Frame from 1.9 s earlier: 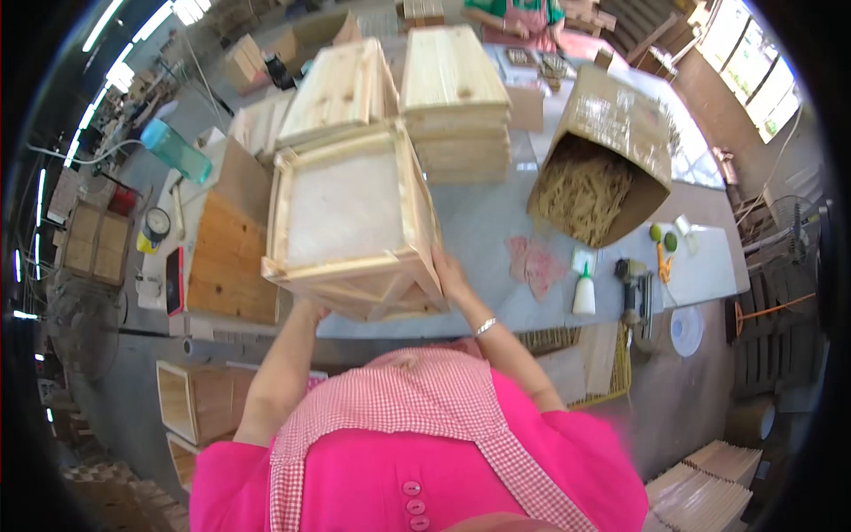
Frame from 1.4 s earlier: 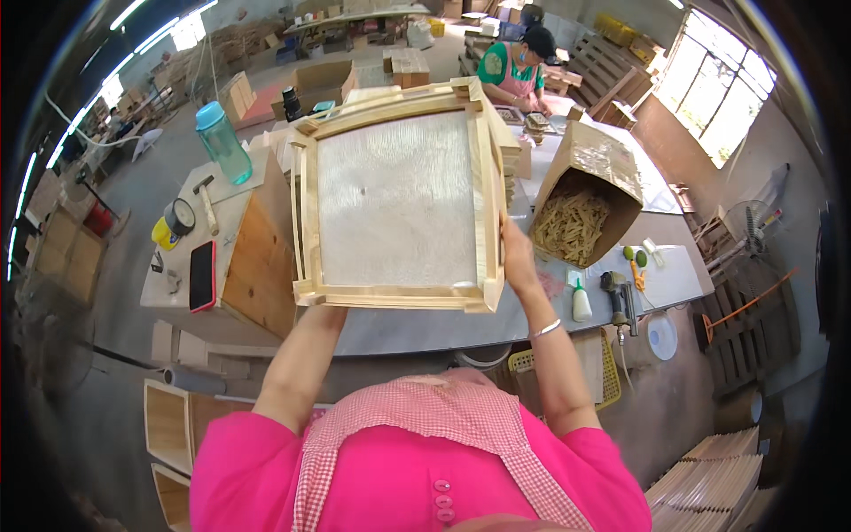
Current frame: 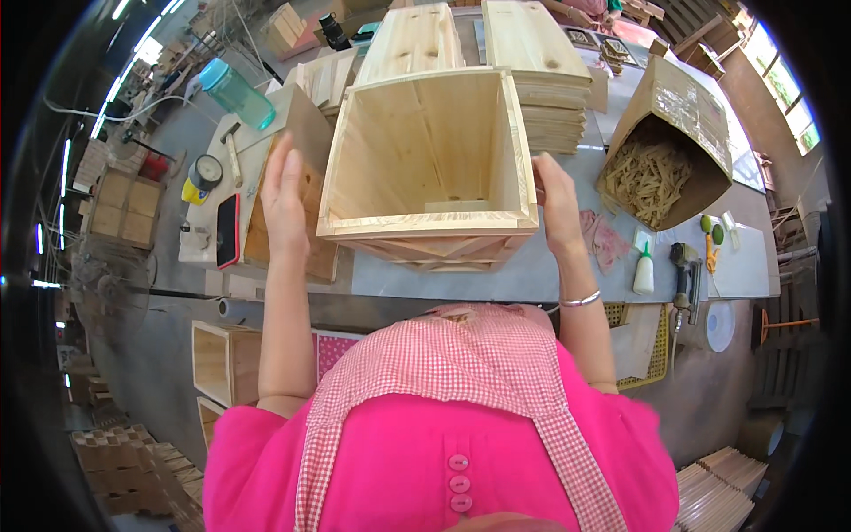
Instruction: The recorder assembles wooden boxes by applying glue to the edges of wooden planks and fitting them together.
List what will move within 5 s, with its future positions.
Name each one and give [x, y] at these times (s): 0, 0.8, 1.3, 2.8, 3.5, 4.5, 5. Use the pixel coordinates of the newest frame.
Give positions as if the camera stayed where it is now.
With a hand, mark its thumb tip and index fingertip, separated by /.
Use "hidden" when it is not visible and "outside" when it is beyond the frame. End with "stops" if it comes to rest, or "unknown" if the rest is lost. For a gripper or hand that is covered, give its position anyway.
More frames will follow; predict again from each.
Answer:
tapered wooden box: [428, 170] [437, 164] [448, 156] [430, 167] [400, 176] [404, 189] [388, 186]
tan rubber band: hidden [543, 184] [517, 147] [423, 74] [381, 97] [332, 182] hidden
left hand: [298, 156]/[299, 138] [514, 230]/[531, 180] [514, 210]/[514, 147] [340, 95]/[347, 97] [378, 93]/[378, 93] [317, 171]/[345, 158] [304, 161]/[322, 142]
right hand: [543, 158]/[517, 171] [553, 204]/[547, 231] [529, 141]/[521, 159] [534, 86]/[526, 71] [361, 117]/[374, 79] [367, 107]/[372, 67] [366, 113]/[372, 80]

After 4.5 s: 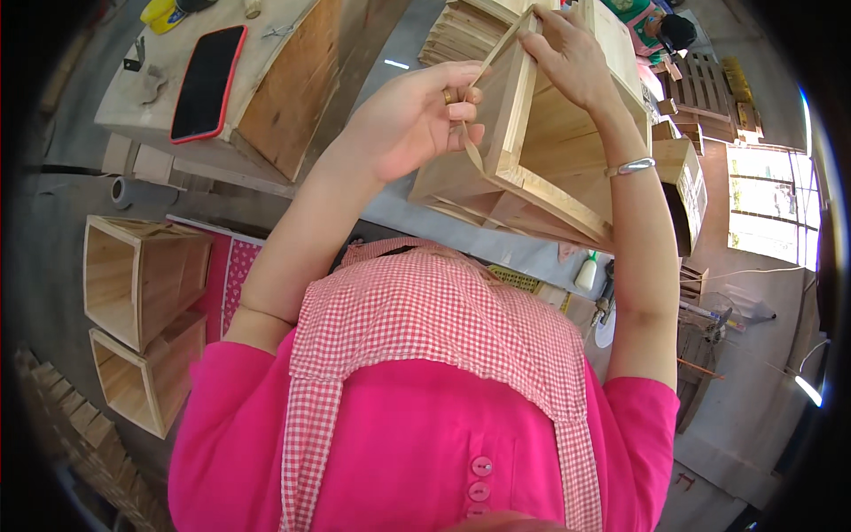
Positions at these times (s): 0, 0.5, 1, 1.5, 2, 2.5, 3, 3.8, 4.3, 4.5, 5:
tapered wooden box: [539, 153] [541, 148] [580, 131] [577, 141] [553, 150] [527, 152] [584, 171] [570, 177] [610, 197] [573, 166] [583, 165]
left hand: [470, 73]/[499, 78] [482, 55]/[489, 42] [545, 6]/[537, 13] [526, 11]/[524, 15] [517, 2]/[512, 8] outside/[482, 4] [504, 115]/[493, 78] [475, 29]/[475, 38] [530, 43]/[515, 37] [491, 58]/[475, 51] [472, 4]/[474, 20]
right hand: [524, 35]/[549, 4] [538, 48]/[550, 19] [530, 206]/[512, 166] [648, 117]/[655, 97] [639, 119]/[645, 111] [630, 112]/[627, 100] [642, 182]/[631, 154] [613, 251]/[610, 231] [679, 224]/[662, 191] [649, 183]/[629, 167] [631, 220]/[612, 205]

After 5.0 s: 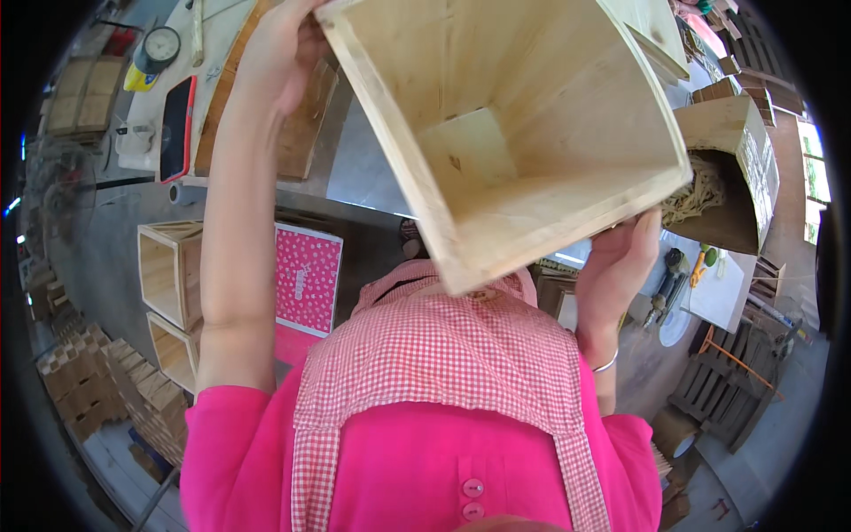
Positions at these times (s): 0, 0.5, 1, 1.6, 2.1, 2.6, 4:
tapered wooden box: [505, 130] [508, 157] [517, 178] [496, 169] [497, 173] [483, 161] [488, 160]
left hand: outside [390, 70]/[411, 61] [358, 58]/[381, 61] [318, 82]/[358, 76] [334, 143]/[369, 137] [351, 148]/[388, 151] [354, 175]/[363, 112]
right hand: [649, 207]/[623, 184] [671, 157]/[663, 126] [687, 178]/[684, 144] [665, 167]/[635, 131] [628, 194]/[597, 154] [630, 194]/[610, 161] [644, 165]/[635, 122]

